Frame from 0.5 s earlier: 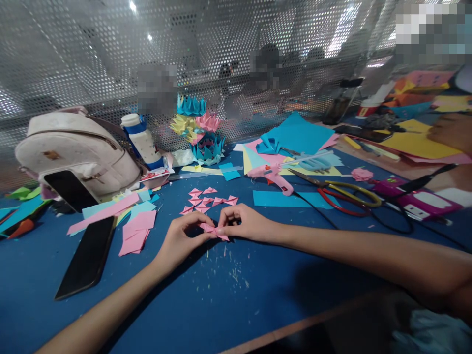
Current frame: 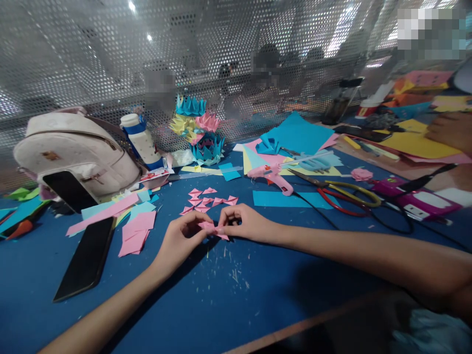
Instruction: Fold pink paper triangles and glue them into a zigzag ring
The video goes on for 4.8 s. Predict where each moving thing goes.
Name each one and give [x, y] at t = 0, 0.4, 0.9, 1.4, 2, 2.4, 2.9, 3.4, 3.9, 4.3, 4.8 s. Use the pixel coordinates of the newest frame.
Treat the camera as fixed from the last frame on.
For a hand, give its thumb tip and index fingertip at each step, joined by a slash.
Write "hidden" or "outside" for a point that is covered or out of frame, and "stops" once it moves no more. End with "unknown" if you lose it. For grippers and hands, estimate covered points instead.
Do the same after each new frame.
pink paper triangle chain: [213, 230] [213, 232] [215, 233] [217, 236] [221, 242] [220, 240] stops
left hand: [213, 228]/[212, 225] [213, 230]/[207, 232] [213, 228]/[205, 233] [215, 233]/[213, 237] [215, 239]/[215, 248] [215, 239]/[215, 246] stops
right hand: [213, 234]/[221, 232] [214, 236]/[222, 235] [216, 235]/[219, 234] [222, 234]/[220, 236] [223, 241]/[223, 244] [222, 236]/[218, 239] [222, 234]/[219, 241] [220, 235]/[218, 238] [220, 234]/[218, 237] [220, 234]/[218, 237] [219, 235]/[220, 240]

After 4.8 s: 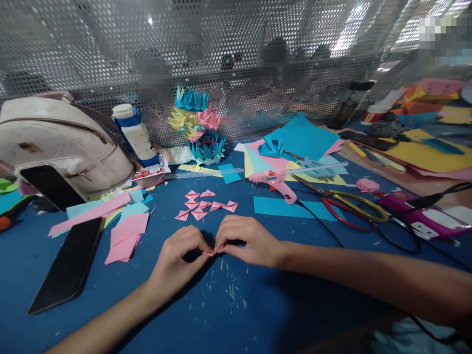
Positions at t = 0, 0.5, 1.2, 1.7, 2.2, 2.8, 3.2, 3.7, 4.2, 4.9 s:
pink paper triangle chain: [215, 252] [214, 249] [213, 244] [206, 236] [206, 237] [209, 239] [209, 232] [215, 242] [209, 232] [198, 225]
pink hot glue gun: [273, 180] [273, 180] [273, 180] [273, 180] [273, 180] [273, 180] [273, 180] [273, 180] [273, 180] [257, 179]
left hand: [214, 248]/[213, 257] [213, 245]/[211, 253] [210, 242]/[208, 248] [207, 235]/[207, 238] [208, 237]/[210, 241] [212, 240]/[214, 243] [208, 234]/[216, 242] [211, 241]/[219, 248] [204, 234]/[214, 234] [194, 228]/[192, 233]
right hand: [216, 248]/[217, 253] [218, 246]/[208, 234] [218, 242]/[213, 234] [216, 234]/[216, 234] [216, 239]/[212, 238] [216, 238]/[215, 238] [217, 231]/[216, 233] [234, 248]/[237, 250] [298, 189]/[293, 188] [259, 187]/[252, 201]

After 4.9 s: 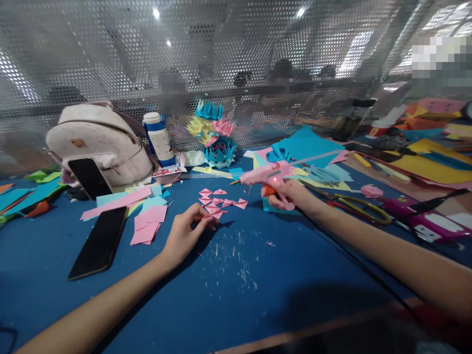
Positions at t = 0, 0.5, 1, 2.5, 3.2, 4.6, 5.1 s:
pink hot glue gun: [268, 177] [264, 200] [261, 201] [262, 199] [262, 201] [262, 198] [264, 196]
right hand: [271, 181]/[263, 196] [269, 207]/[262, 221] [266, 207]/[269, 225] [266, 205]/[282, 221] [268, 207]/[261, 223] [266, 202]/[282, 222] [268, 201]/[283, 220]

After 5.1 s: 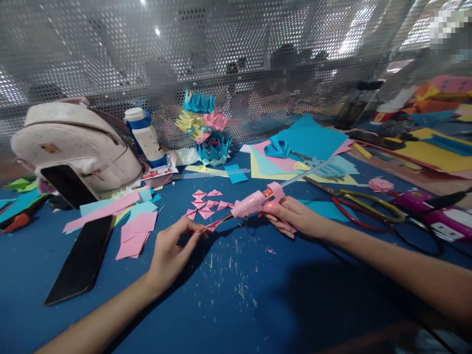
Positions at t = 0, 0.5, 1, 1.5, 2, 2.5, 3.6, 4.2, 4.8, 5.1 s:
pink paper triangle chain: [210, 228] [210, 226] [211, 227] [211, 228] [213, 236] [213, 238] [207, 226] [214, 232] stops
pink hot glue gun: [260, 202] [264, 199] [268, 179] [284, 186] stops
folded pink paper triangle: [236, 203] [236, 203] [236, 203] [236, 203] [236, 203] [236, 207] [234, 220] [230, 226] [230, 231] [230, 235]
left hand: [199, 229]/[204, 233] [198, 228]/[203, 232] [200, 229]/[205, 233] [202, 230]/[207, 234] [203, 235]/[208, 240] [204, 239]/[206, 244] [204, 228]/[202, 233] [211, 231]/[209, 237] [213, 228]/[209, 235] [214, 226]/[209, 233]
right hand: [265, 206]/[283, 225] [270, 204]/[272, 223] [270, 184]/[269, 199] [284, 193]/[283, 200] [292, 199]/[291, 193] [247, 205]/[239, 206] [233, 220]/[239, 215] [233, 227]/[239, 224] [230, 230]/[239, 232] [229, 234]/[236, 237]

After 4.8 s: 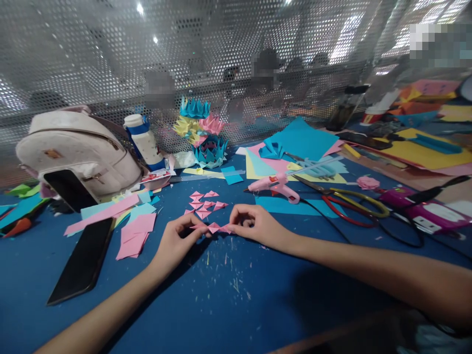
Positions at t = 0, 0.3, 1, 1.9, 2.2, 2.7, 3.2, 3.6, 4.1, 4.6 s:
pink paper triangle chain: [211, 229] [211, 227] [210, 229] [208, 237] [206, 237] [207, 237] [220, 245] stops
folded pink paper triangle: [226, 229] [226, 233] [225, 234] [227, 242] stops
left hand: [208, 226]/[206, 233] [210, 224]/[206, 231] [211, 224]/[206, 231] [218, 236]/[215, 241] [220, 236]/[212, 243] [218, 234]/[215, 240] [219, 248]/[215, 254] [218, 247]/[216, 252] [218, 261]/[224, 256] [219, 259]/[225, 256]
right hand: [225, 227]/[233, 229] [224, 231]/[231, 234] [223, 231]/[230, 235] [224, 238]/[226, 240] [222, 240]/[229, 243] [222, 240]/[227, 240] [226, 243]/[234, 244] [225, 239]/[233, 241] [228, 249]/[232, 246] [228, 248]/[231, 245]

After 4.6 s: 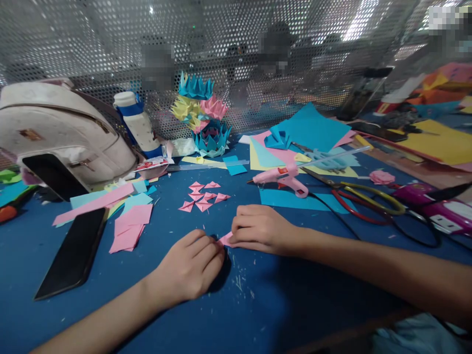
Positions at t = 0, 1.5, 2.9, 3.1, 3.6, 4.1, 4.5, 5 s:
pink paper triangle chain: [222, 241] [222, 241] [220, 233] [218, 231] [201, 215] [201, 213] [199, 212] [207, 222]
pink hot glue gun: [281, 177] [281, 177] [281, 177] [281, 177] [281, 177] [278, 177] [261, 171] [260, 204]
folded pink paper triangle: [228, 239] [228, 241] [226, 231] [224, 227] [207, 211] [205, 209] [204, 209] [211, 222]
left hand: [222, 258]/[227, 253] [223, 261]/[227, 255] [228, 236]/[226, 235] [228, 235]/[224, 232] [211, 222]/[209, 224] [204, 214]/[210, 223] [202, 217]/[204, 225] [205, 226]/[215, 223]
right hand: [231, 244]/[234, 241] [236, 241]/[223, 239] [232, 230]/[228, 227] [232, 229]/[226, 224] [291, 201]/[302, 213] [279, 188]/[280, 187] [259, 187]/[254, 192] [258, 221]/[256, 220]

